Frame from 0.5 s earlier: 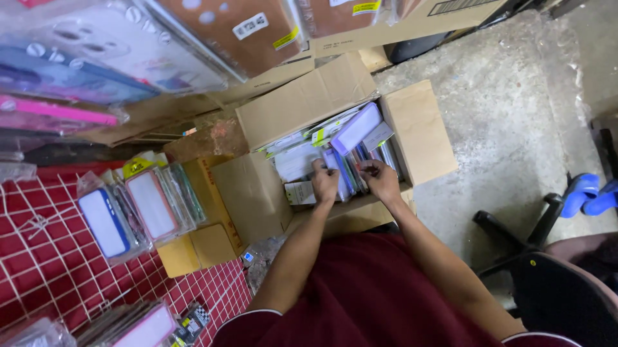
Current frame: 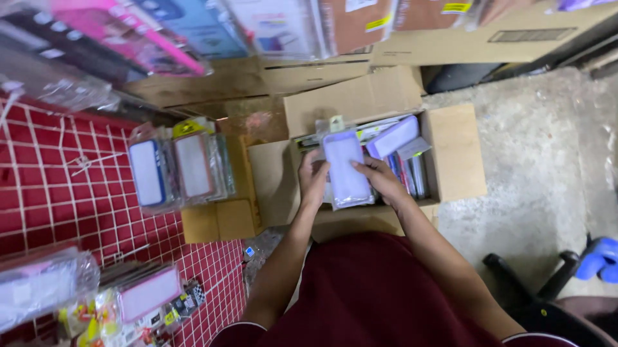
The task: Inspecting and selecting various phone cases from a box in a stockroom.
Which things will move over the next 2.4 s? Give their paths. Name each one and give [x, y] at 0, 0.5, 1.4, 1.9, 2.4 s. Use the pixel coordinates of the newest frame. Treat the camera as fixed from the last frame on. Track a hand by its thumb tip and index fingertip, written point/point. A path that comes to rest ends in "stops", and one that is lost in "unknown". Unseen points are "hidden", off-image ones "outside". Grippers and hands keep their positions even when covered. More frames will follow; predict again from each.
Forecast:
packaged lavender phone case: [346, 166] [356, 142] [368, 130] [362, 129] [362, 132]
left hand: [328, 163]/[321, 152] [333, 177]/[329, 164] [342, 211]/[345, 204] [321, 181]/[321, 176] [330, 178]/[332, 174]
right hand: [354, 164]/[348, 164] [363, 144]/[350, 136] [403, 118]/[357, 107] [402, 125]/[354, 104] [406, 124]/[352, 102]

